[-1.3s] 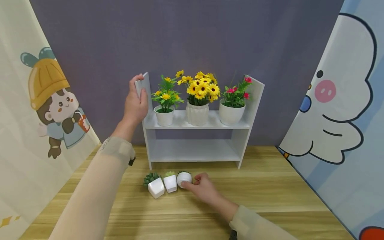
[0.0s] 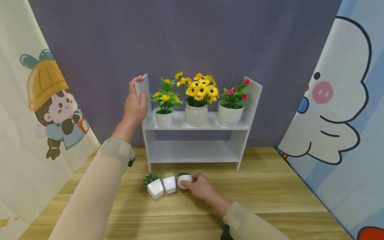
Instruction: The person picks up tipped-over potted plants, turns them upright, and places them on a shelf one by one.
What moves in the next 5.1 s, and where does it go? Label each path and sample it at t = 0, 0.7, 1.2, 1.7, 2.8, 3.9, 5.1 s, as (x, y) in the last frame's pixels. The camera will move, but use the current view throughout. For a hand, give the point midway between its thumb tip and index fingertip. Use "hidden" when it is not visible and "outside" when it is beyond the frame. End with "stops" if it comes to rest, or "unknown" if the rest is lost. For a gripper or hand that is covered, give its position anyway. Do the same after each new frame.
green succulent in round white pot: (185, 180) (186, 181) (187, 182) (187, 182) (193, 177) (223, 156) (226, 151)
right hand: (187, 184) (189, 186) (190, 187) (190, 187) (196, 181) (226, 160) (229, 155)

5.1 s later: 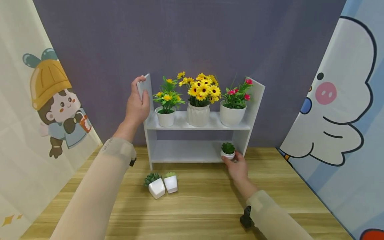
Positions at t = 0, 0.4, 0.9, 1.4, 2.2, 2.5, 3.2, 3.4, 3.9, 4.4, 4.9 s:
right hand: (230, 155) (231, 155) (234, 157) (231, 169) (204, 189) (196, 192) (179, 188) (175, 187) (173, 185) (175, 184) (175, 182)

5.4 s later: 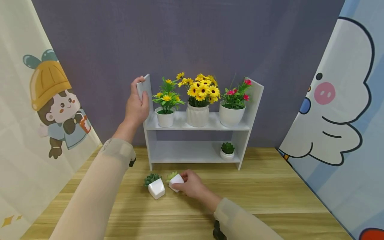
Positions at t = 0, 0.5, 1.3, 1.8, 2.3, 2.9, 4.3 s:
right hand: (177, 184) (180, 186) (182, 186) stops

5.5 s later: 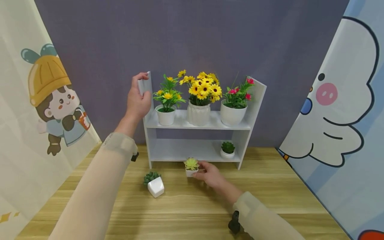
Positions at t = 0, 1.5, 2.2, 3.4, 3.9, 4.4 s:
light green succulent in square white pot: (191, 167) (201, 151) stops
right hand: (194, 170) (206, 154) (203, 154) (209, 173) (203, 186) (184, 192)

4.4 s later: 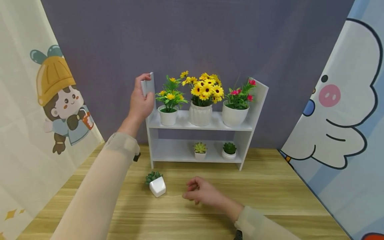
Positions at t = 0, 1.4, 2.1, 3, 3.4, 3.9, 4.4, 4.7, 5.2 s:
dark green succulent in angular white pot: (156, 184) (156, 184) (157, 183) (160, 183) (162, 183) (164, 183) (165, 184) (165, 184) (166, 179)
right hand: (186, 192) (159, 187) (160, 186) (166, 189) (170, 189) (171, 191) (171, 193) (169, 192) (169, 187)

